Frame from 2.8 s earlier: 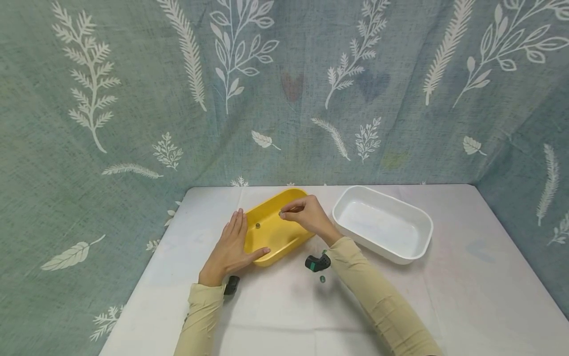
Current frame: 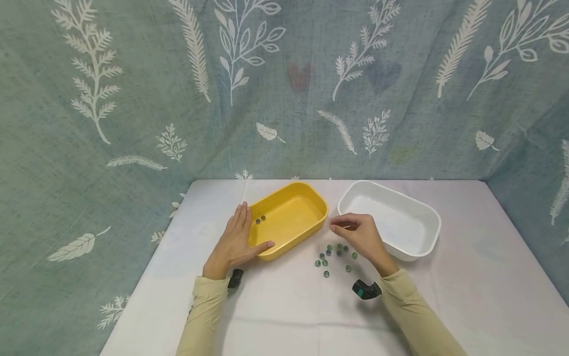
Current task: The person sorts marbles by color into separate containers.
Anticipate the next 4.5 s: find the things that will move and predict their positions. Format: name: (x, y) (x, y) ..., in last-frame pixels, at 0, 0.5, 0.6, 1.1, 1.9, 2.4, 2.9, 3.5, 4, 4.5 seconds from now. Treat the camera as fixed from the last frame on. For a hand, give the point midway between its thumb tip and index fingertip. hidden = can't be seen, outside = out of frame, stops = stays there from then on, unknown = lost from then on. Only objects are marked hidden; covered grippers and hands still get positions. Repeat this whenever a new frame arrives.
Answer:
green glass marble: (346, 248) (346, 248) (346, 248) (346, 248) (345, 248) (345, 248) (345, 246) (344, 244) (342, 235) (335, 223)
right hand: (319, 224) (330, 235) (331, 236) (334, 246) (334, 249) (333, 250) (334, 248) (334, 246) (331, 236) (324, 226)

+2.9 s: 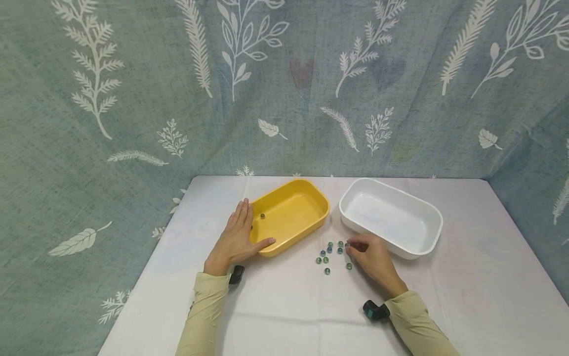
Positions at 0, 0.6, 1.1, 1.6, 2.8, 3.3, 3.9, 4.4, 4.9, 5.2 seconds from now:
green glass marble: (347, 244) (346, 241) (345, 233) (338, 221) (311, 205) (301, 202) (290, 204) (289, 207) (254, 231) (254, 231)
right hand: (335, 246) (335, 243) (332, 234) (326, 223) (297, 206) (288, 203) (278, 204) stops

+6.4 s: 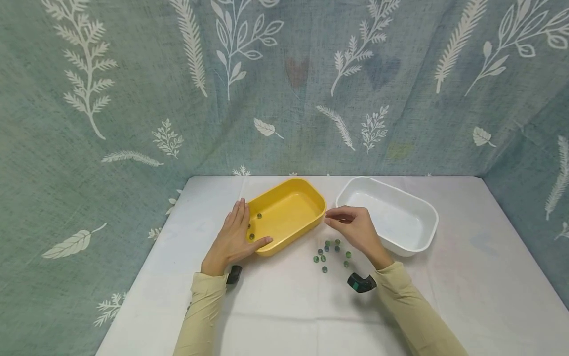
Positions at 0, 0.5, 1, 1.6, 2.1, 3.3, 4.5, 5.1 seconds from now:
blue-green glass marble: (337, 248) (337, 248) (337, 248) (337, 248) (338, 248) (338, 247) (337, 241) (335, 230)
right hand: (314, 217) (326, 232) (329, 241) (328, 246) (326, 248) (326, 247) (327, 242) (323, 230)

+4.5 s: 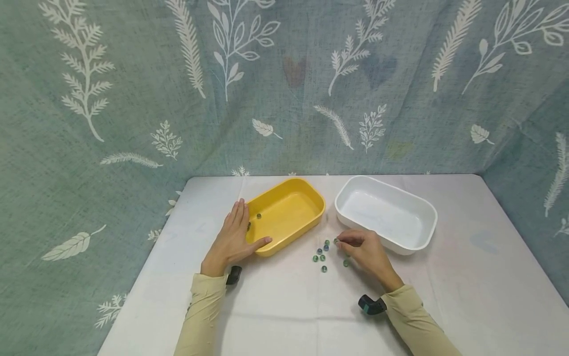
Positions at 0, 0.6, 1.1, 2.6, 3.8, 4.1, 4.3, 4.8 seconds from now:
blue-green glass marble: (336, 240) (334, 229) (324, 218) (293, 197) (278, 202) (277, 203) (277, 204) (253, 223)
right hand: (326, 241) (322, 230) (313, 219) (281, 195) (266, 201) (266, 203) (266, 203) (274, 200)

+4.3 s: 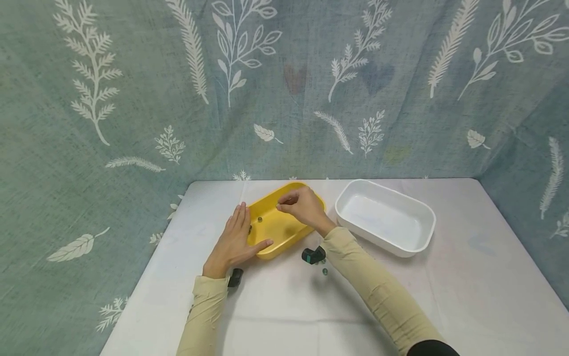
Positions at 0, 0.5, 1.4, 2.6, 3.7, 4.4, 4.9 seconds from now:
blue-green glass marble: (278, 206) (253, 223) stops
right hand: (268, 205) (275, 203) (307, 216) (320, 245) (316, 250) stops

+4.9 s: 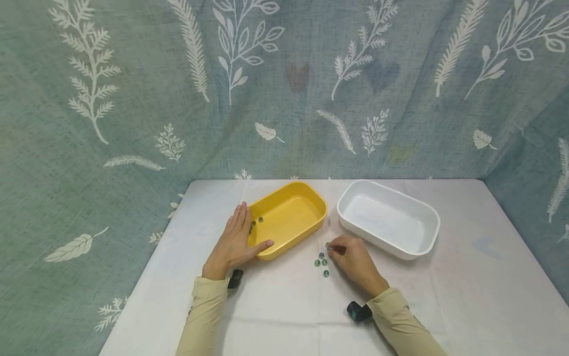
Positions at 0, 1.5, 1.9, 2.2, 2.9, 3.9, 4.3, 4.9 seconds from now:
blue glass marble: (329, 247) (330, 228) (321, 217) (314, 210) (297, 199) (279, 206) (278, 209) (275, 220)
right hand: (317, 250) (318, 229) (311, 219) (303, 211) (286, 200) (268, 206) (267, 209) (266, 211)

